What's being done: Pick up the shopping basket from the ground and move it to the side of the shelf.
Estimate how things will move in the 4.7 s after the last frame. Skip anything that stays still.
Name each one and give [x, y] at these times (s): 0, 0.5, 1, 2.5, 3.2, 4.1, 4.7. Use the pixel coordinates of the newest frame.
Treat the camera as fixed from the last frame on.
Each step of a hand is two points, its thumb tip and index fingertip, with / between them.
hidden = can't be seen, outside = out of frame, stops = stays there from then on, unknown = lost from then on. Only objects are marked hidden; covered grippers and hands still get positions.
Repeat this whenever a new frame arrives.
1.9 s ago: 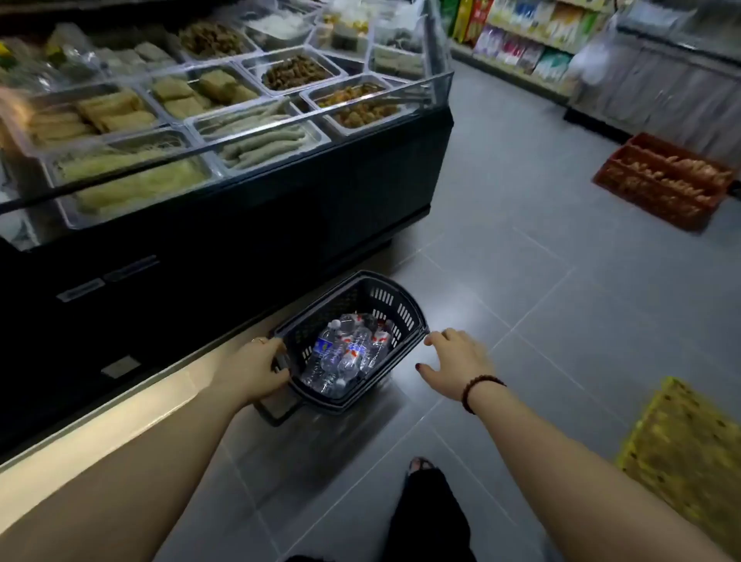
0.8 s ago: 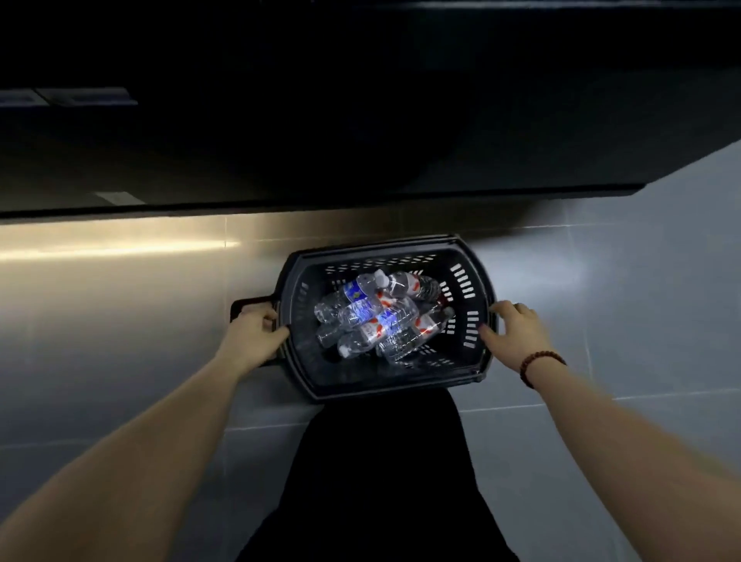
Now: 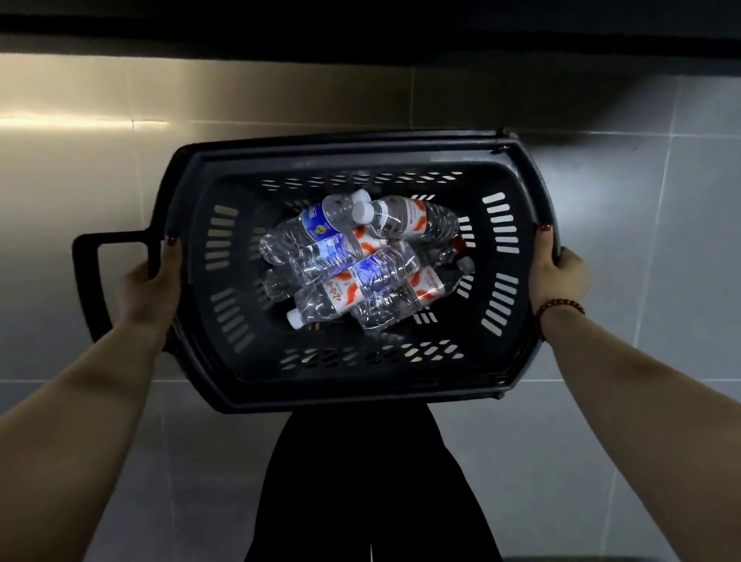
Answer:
black plastic shopping basket: [359, 272] [363, 273] [361, 279] outside outside outside outside
left hand: [176, 235]/[190, 273] [166, 233]/[184, 277] [152, 234]/[179, 273] unknown
right hand: [548, 226]/[539, 270] [539, 227]/[542, 273] [534, 221]/[535, 275] unknown

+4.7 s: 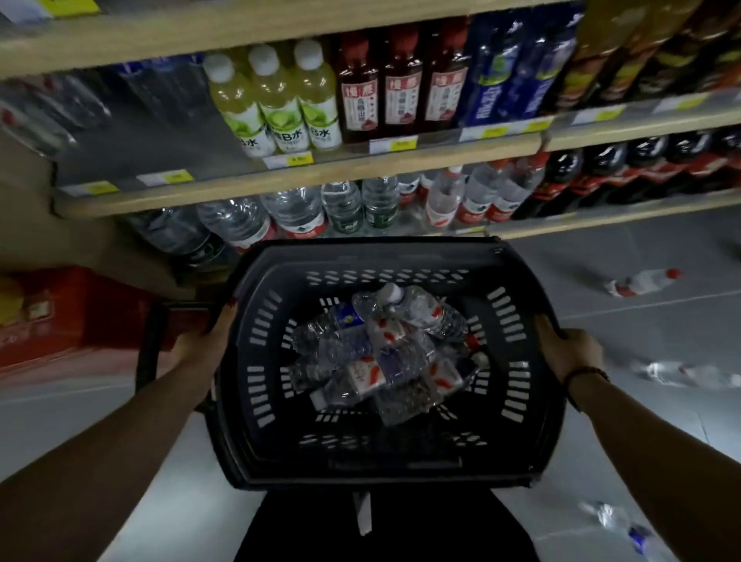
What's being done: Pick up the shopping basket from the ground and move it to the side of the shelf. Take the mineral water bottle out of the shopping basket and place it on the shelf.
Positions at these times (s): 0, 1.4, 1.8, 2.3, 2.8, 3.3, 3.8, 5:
black plastic shopping basket: [386, 363] [394, 291] [390, 291] [382, 287] stops
water bottle with orange-white label: [370, 373] [370, 373] [370, 373] [370, 373] [381, 318] [384, 319] [371, 297] [353, 302]
water bottle with orange-white label: [425, 311] [425, 311] [425, 311] [425, 311] [425, 311] [425, 311] [425, 311] [432, 286]
left hand: [234, 300]/[226, 329] [299, 272]/[297, 296] [309, 274]/[295, 296] [342, 296]/[337, 298] [354, 311]/[353, 312] [351, 295]/[353, 298] [361, 274]/[370, 285] [338, 275]/[354, 291]
right hand: [539, 312]/[548, 357] [483, 263]/[489, 292] [477, 277]/[484, 293] [396, 300]/[408, 286] [385, 329]/[380, 307] [386, 328]/[386, 311] [366, 301]/[374, 299] [412, 289]/[426, 270]

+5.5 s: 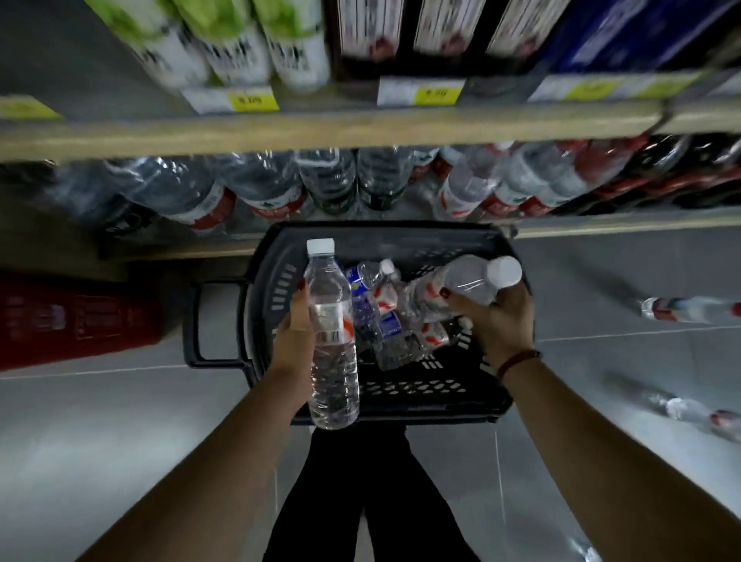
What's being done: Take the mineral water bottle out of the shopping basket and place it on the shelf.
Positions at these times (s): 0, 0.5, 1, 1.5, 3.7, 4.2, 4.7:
water bottle with orange-white label: [331, 334] outside hidden hidden outside outside outside
water bottle with orange-white label: [454, 289] hidden hidden hidden outside outside outside
left hand: [304, 276]/[340, 304] outside unknown

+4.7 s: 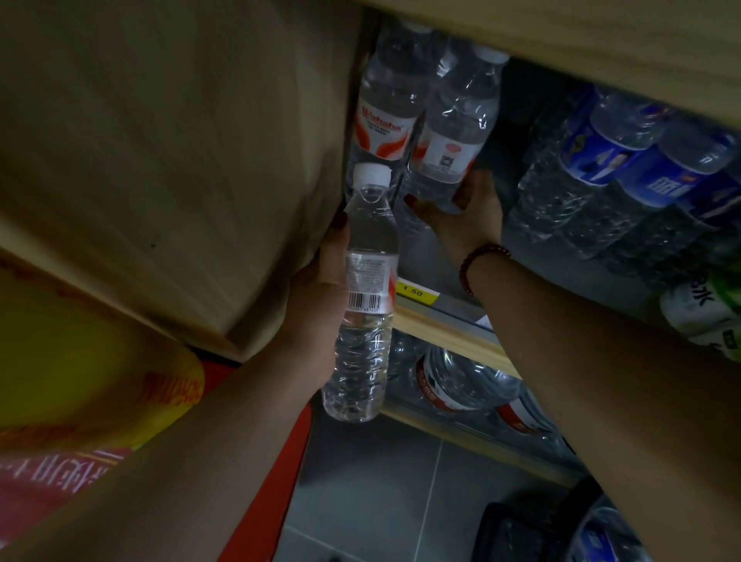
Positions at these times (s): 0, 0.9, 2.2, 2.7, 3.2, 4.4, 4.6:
water bottle with orange-white label: [365, 294] [404, 262] [390, 176] [360, 167] [359, 165] hidden hidden
left hand: [351, 210]/[362, 226] [380, 180]/[414, 211] [386, 280]/[361, 261] [381, 277]/[367, 270] [395, 300]/[382, 272] outside outside
right hand: [412, 196]/[452, 174] [387, 312]/[394, 271] [366, 216]/[401, 185] [340, 208]/[377, 189] [398, 305]/[427, 269] outside outside

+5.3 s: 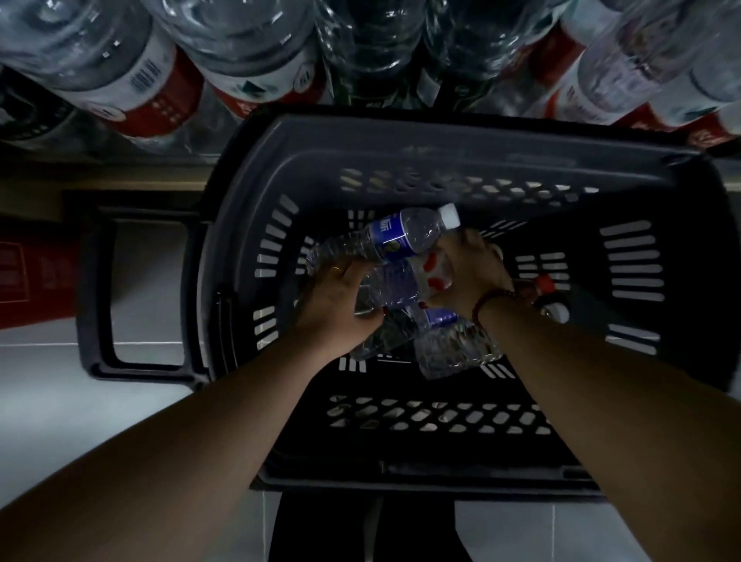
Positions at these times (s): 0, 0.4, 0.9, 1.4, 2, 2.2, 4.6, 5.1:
water bottle with orange-white label: [423, 276] [434, 288] [449, 308] [416, 302] [400, 305] [387, 293] hidden hidden
water bottle with orange-white label: [469, 341] [469, 341] [469, 341] [469, 341] [495, 340] [512, 319] hidden hidden
left hand: [380, 308]/[373, 264] [392, 319]/[383, 268] [439, 344]/[419, 282] [425, 341]/[405, 319] [412, 332]/[399, 310] [404, 320]/[390, 303] unknown
right hand: [427, 298]/[435, 245] [425, 308]/[437, 266] [440, 341]/[441, 284] [521, 317]/[530, 337] [482, 304]/[500, 327] [485, 300]/[503, 293] unknown

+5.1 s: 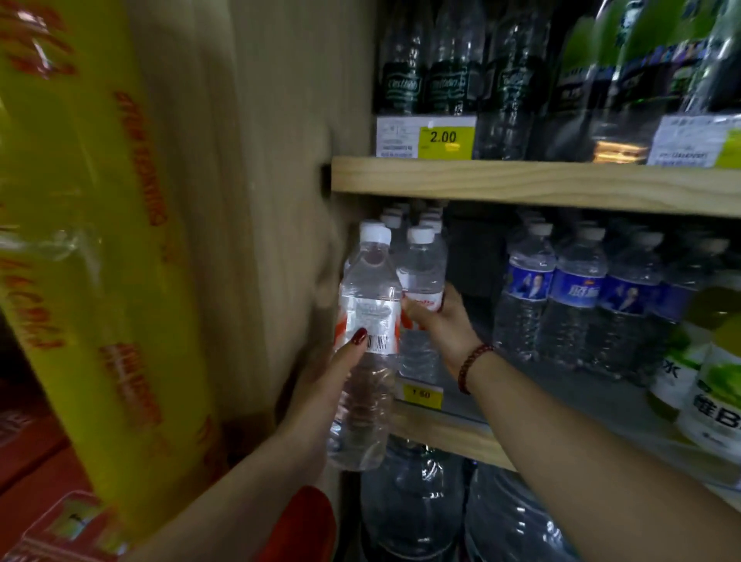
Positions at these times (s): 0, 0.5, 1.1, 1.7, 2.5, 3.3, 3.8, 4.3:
water bottle with orange-white label: [373, 367] [367, 355] [365, 354] [438, 343] [484, 304] [466, 322] stops
right hand: [391, 299]/[405, 285] [393, 315]/[422, 295] [387, 349]/[387, 337] [442, 325]/[438, 322] [475, 302]/[482, 290] [450, 366]/[480, 342] [447, 367]/[475, 344] [461, 392]/[483, 361]

